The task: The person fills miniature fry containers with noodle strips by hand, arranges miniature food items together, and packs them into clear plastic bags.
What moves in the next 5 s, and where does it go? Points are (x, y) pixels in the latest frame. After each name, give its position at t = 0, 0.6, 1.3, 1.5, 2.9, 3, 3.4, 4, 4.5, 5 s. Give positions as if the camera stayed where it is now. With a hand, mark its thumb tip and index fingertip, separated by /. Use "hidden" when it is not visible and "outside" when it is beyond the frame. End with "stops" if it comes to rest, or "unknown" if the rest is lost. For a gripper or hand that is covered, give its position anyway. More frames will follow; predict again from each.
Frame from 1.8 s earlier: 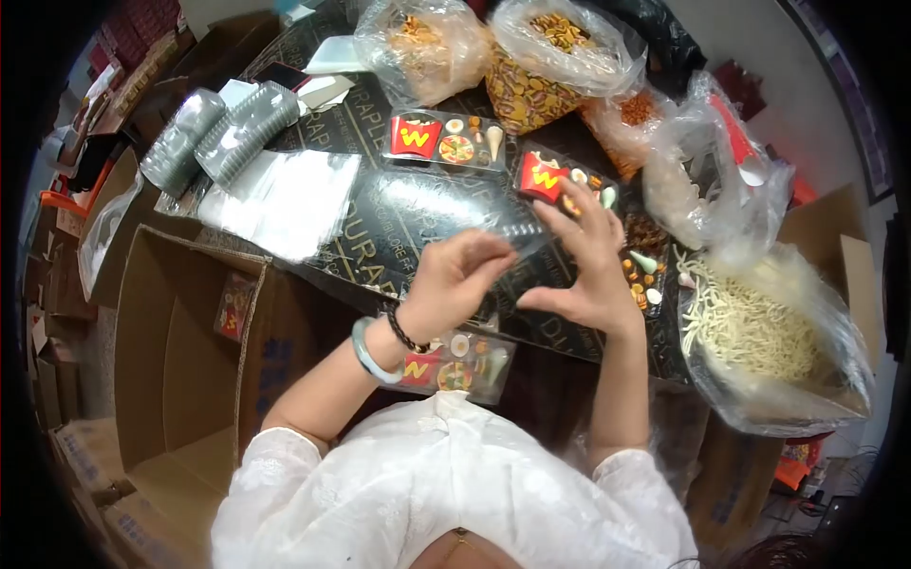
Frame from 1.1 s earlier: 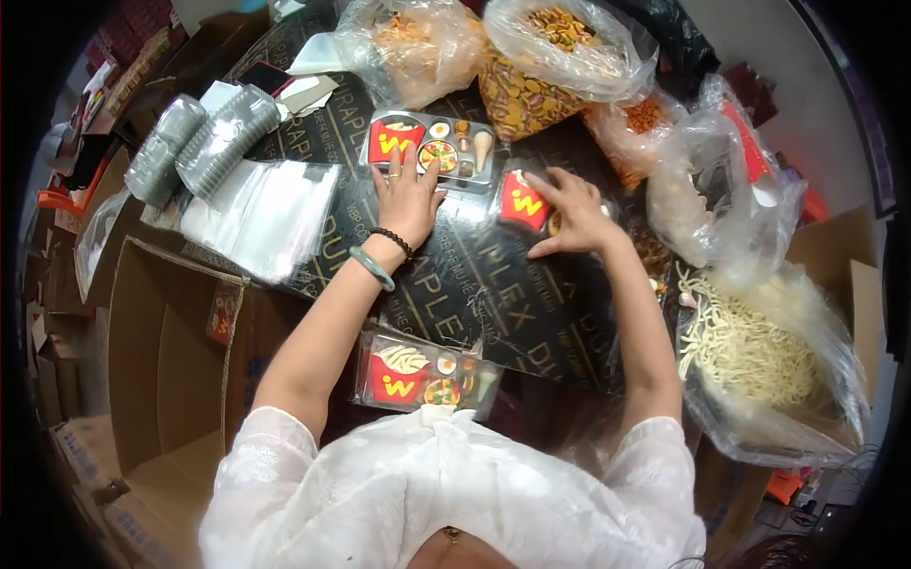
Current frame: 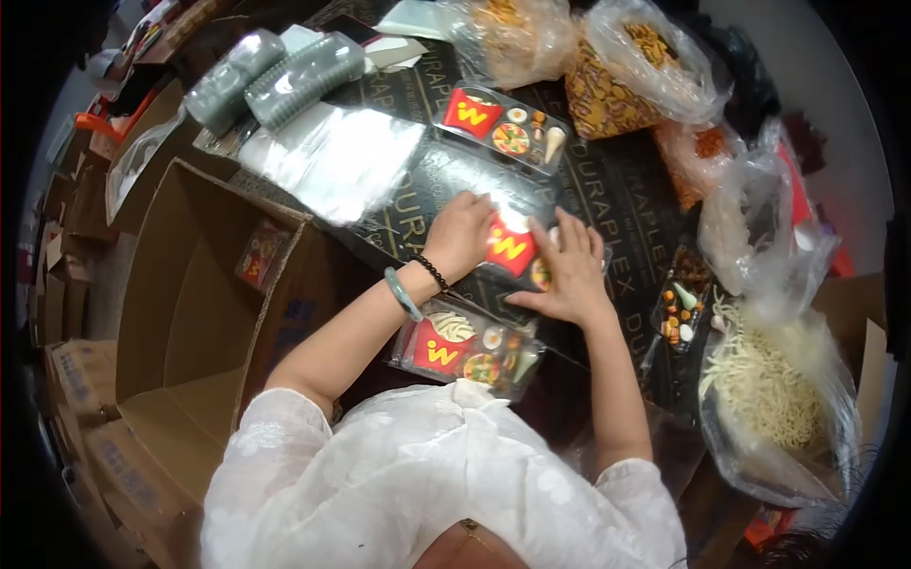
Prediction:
miniature food tray with green cone: (541, 253) (520, 236) (522, 238) (513, 236) (434, 206) (428, 216) (454, 238) (498, 302) (495, 317) (488, 312)
clear plastic tray lid: (541, 250) (522, 232) (520, 235) (510, 233) (438, 204) (432, 214) (452, 235) (497, 300) (494, 317) (487, 312)
clear plastic packaging bag: hidden (369, 153) (375, 163) (368, 163) (444, 206) (444, 213) (472, 234) (502, 277) (496, 296) (493, 294)
left hand: (490, 219)/(490, 200) (359, 182)/(355, 181) (352, 194)/(368, 164) (337, 180)/(352, 163) (375, 224)/(414, 169) (408, 239)/(452, 187) (458, 330)/(581, 277) (477, 188)/(483, 186) (485, 229)/(490, 196) (488, 219)/(498, 206)
right hand: (515, 298)/(532, 222) (495, 280)/(508, 207) (492, 279)/(505, 206) (486, 276)/(496, 203) (481, 222)/(512, 196) (490, 234)/(503, 213) (523, 280)/(532, 239) (579, 207)/(593, 202) (487, 212)/(488, 207) (566, 241)/(570, 221)

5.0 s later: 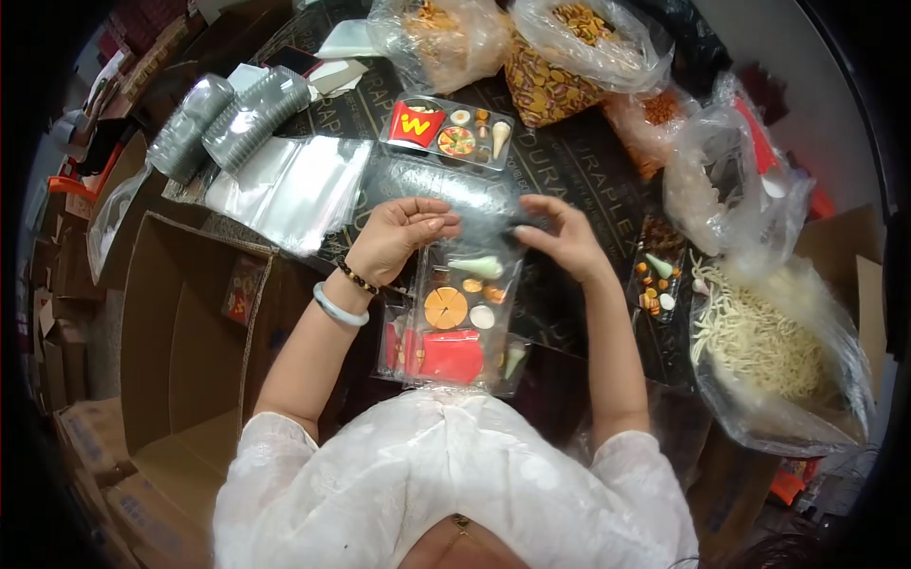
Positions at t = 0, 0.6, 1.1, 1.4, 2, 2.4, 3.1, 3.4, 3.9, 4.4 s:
miniature food tray with green cone: (463, 313) (453, 332) (445, 347) (450, 354) stops
miniature food tray with cream cone: (450, 132) (450, 132) (450, 132) (445, 130) (462, 253) stops
clear plastic tray lid: (463, 313) (453, 332) (445, 347) (450, 354) stops
clear plastic tray lid: hidden hidden hidden hidden hidden hidden hidden (241, 149) (383, 98) (461, 231)
clear plastic packaging bag: (465, 294) (453, 329) (445, 347) (450, 354) stops
left hand: (439, 224)/(448, 209) (432, 285)/(431, 273) (476, 405)/(490, 373) (444, 351)/(449, 322) (255, 124)/(246, 133) (253, 123)/(244, 131) (254, 120)/(245, 131) (248, 131)/(250, 126) (342, 126)/(354, 97) (431, 210)/(421, 173)
right hand: (520, 232)/(522, 211) (512, 298)/(507, 293) (505, 200)/(526, 157) (455, 171)/(472, 102) (491, 305)/(488, 222) (491, 305)/(487, 224) (489, 305)/(485, 224) (489, 304)/(486, 224) (575, 235)/(613, 188) (483, 304)/(474, 213)

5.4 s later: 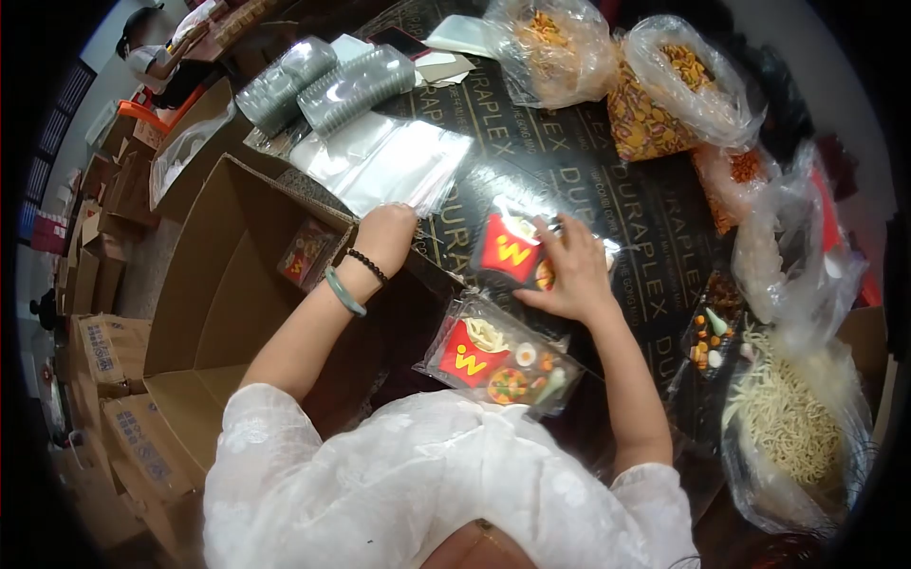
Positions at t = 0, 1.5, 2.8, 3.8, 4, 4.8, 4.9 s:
miniature food tray with cream cone: (544, 253) (541, 251) (441, 188) (540, 374) (530, 339) (541, 320) (546, 320)
clear plastic tray lid: (544, 248) (541, 246) (442, 189) (537, 368) (529, 338) (540, 320) (544, 320)
clear plastic packaging bag: (420, 174) (412, 175) (428, 182) (550, 328) (534, 315) (546, 300) (550, 302)
left hand: (396, 229)/(400, 224) (381, 176)/(377, 164) (400, 224)/(432, 181) (519, 236)/(544, 212) (529, 223)/(536, 221) stops
right hand: (526, 292)/(541, 221) (524, 290)/(541, 219) (426, 219)/(452, 156) (631, 269)/(643, 273) (597, 251)/(603, 254) (678, 224)/(671, 226) (619, 240)/(614, 233)

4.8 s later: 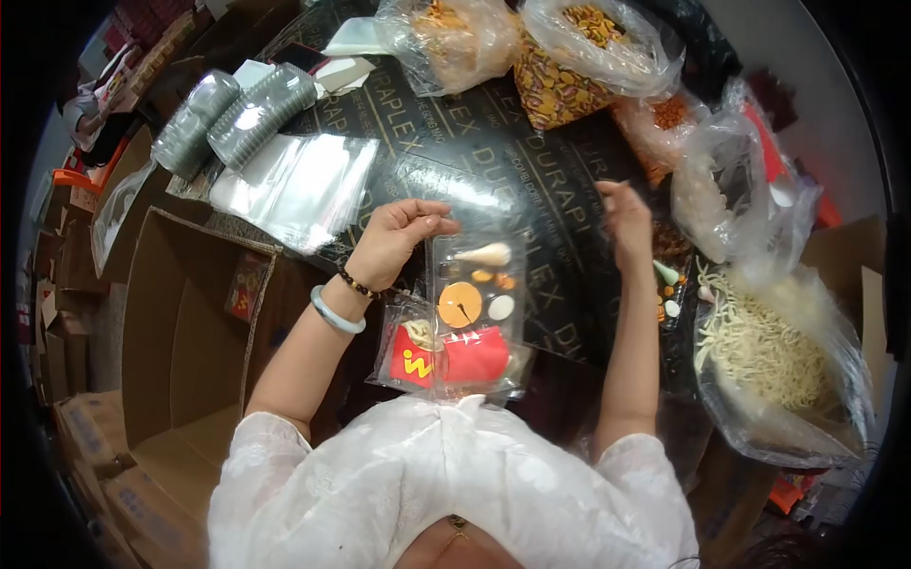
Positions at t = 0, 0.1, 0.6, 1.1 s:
miniature food tray with cream cone: (474, 310) (478, 309) (478, 322) (471, 361)
clear plastic tray lid: (474, 310) (478, 309) (478, 322) (471, 361)
clear plastic packaging bag: (475, 289) (480, 289) (478, 319) (471, 361)
left hand: (435, 218)/(447, 211) (437, 216)/(448, 210) (427, 255)/(421, 236) (504, 454)/(528, 431)
right hand: (602, 184)/(595, 187) (543, 212)/(538, 206) (538, 278)/(537, 277) (713, 455)/(695, 449)

